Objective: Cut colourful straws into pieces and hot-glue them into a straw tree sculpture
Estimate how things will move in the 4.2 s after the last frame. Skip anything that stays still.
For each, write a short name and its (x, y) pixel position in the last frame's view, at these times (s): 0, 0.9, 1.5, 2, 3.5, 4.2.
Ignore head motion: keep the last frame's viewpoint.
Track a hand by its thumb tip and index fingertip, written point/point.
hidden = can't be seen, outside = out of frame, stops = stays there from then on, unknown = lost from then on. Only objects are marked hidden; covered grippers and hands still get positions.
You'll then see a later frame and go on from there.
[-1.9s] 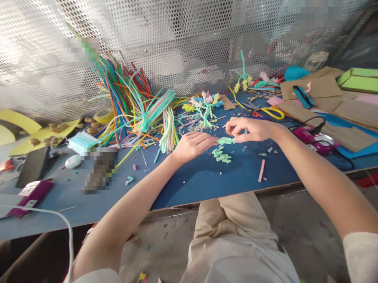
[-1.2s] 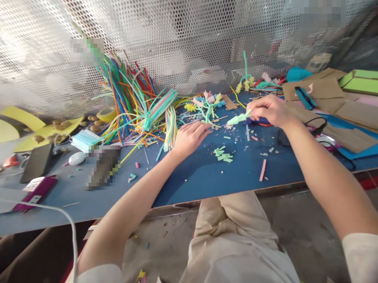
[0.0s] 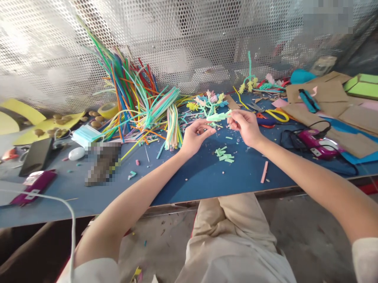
mint green straw sprig on a thin wire: (217, 117) (223, 105) (218, 109) (217, 117) (218, 131) (215, 131)
left hand: (217, 131)/(212, 126) (216, 131)/(213, 129) (217, 131)/(214, 133) (217, 138)/(215, 132) (216, 136)/(214, 131) (211, 125)/(211, 121)
right hand: (231, 112)/(231, 124) (235, 105)/(234, 116) (230, 111)/(228, 119) (228, 115)/(228, 123) (222, 130)/(221, 133) (225, 141)/(227, 143)

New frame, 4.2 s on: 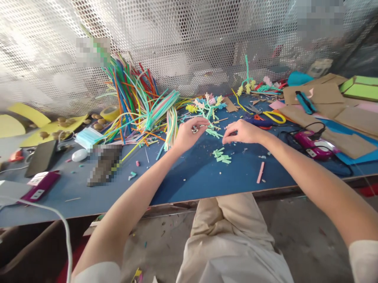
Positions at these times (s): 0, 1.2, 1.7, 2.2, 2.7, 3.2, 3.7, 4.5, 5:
mint green straw sprig on a thin wire: (213, 133) (232, 122) (215, 118) (208, 117) (209, 118) (199, 109) (198, 107) (202, 108) (203, 109)
scissors with red and yellow handles: (264, 115) (264, 115) (267, 100) (269, 90) (244, 102) (230, 117) (228, 119) stops
left hand: (208, 127)/(209, 124) (213, 125)/(214, 126) (208, 128)/(208, 132) (201, 129)/(202, 132) (201, 133)/(201, 133) (195, 127)/(196, 126) (195, 124)/(195, 124) (196, 127)/(197, 124) (197, 128)/(197, 124)

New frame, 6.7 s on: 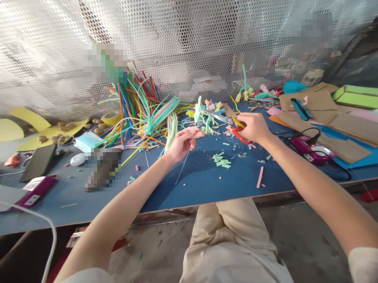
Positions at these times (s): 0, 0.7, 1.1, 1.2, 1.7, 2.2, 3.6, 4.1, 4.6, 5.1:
scissors with red and yellow handles: (230, 122) (230, 120) (229, 122) (229, 122) (228, 124) (228, 124) (236, 114) (229, 122) stops
left hand: (196, 131)/(197, 131) (197, 132)/(199, 130) (198, 135)/(201, 133) (199, 135)/(201, 133) (200, 136)/(202, 133) (201, 137)/(202, 135) (198, 132)/(198, 130) (195, 130)/(197, 130) (195, 129)/(194, 130) (194, 127)/(193, 128)
right hand: (229, 128)/(244, 129) (225, 129)/(239, 126) (225, 131)/(238, 126) (225, 131)/(238, 127) (225, 133)/(237, 128) (232, 130)/(241, 129) (237, 122)/(247, 123) (229, 129)/(236, 126) stops

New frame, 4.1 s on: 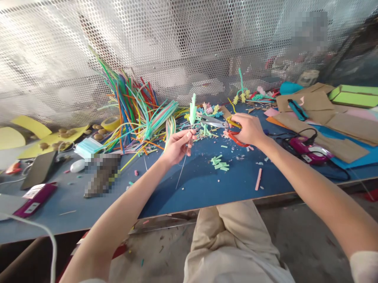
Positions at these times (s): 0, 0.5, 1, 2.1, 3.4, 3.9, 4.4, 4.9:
mint green straw sprig on a thin wire: (193, 112) (194, 111) (191, 110) (193, 109) (200, 110) (202, 112) (203, 110) (198, 115)

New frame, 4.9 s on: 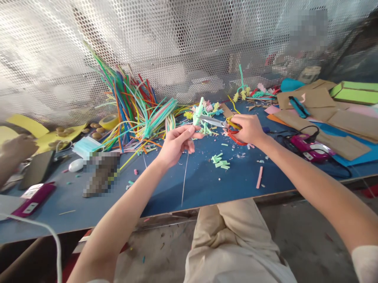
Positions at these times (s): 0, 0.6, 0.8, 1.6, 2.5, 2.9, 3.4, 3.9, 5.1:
mint green straw sprig on a thin wire: (198, 112) (199, 116) (197, 115) (197, 115) (200, 116) (200, 116) (199, 116) (200, 114) (217, 144)
scissors with red and yellow handles: (225, 124) (224, 127) (223, 127) (224, 129) (223, 133) (224, 132) (224, 130) (227, 127) (224, 121)
left hand: (196, 128)/(201, 130) (196, 129)/(202, 133) (193, 128)/(198, 131) (194, 130)/(197, 129) (195, 132)/(198, 132) (195, 132)/(197, 132) (195, 131)/(197, 131) (199, 132)/(203, 133) (213, 150)/(213, 153)
right hand: (228, 128)/(235, 130) (227, 130)/(233, 130) (226, 130)/(233, 131) (221, 143)/(231, 132) (220, 148)/(229, 137) (220, 147)/(230, 137) (225, 136)/(237, 135) (228, 134)/(241, 133) (220, 142)/(226, 130)

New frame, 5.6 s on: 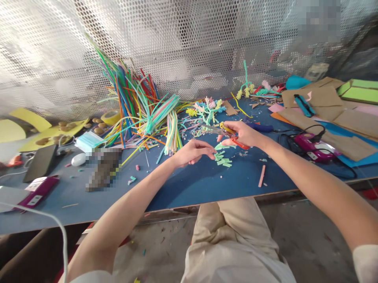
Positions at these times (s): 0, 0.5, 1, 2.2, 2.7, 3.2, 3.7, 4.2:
mint green straw sprig on a thin wire: (220, 146) (223, 144) (220, 145) (202, 116) (202, 114) (177, 94) (195, 107) (201, 110)
scissors with red and yellow handles: (226, 131) (231, 119) (224, 129) (229, 111) (230, 117) (225, 123) (224, 126) (223, 127)
left hand: (217, 151)/(216, 154) (215, 150)/(215, 152) (214, 149)/(216, 152) (195, 128)/(197, 129) (195, 129)/(196, 130) (176, 113)/(178, 118) (187, 124)/(189, 125) (190, 127)/(193, 128)
right hand: (222, 146)/(223, 138) (223, 140)/(229, 131) (220, 145)/(222, 137) (223, 126)/(229, 123) (220, 129)/(226, 126) (219, 136)/(232, 128) (219, 137)/(230, 129) (220, 138)/(228, 129)

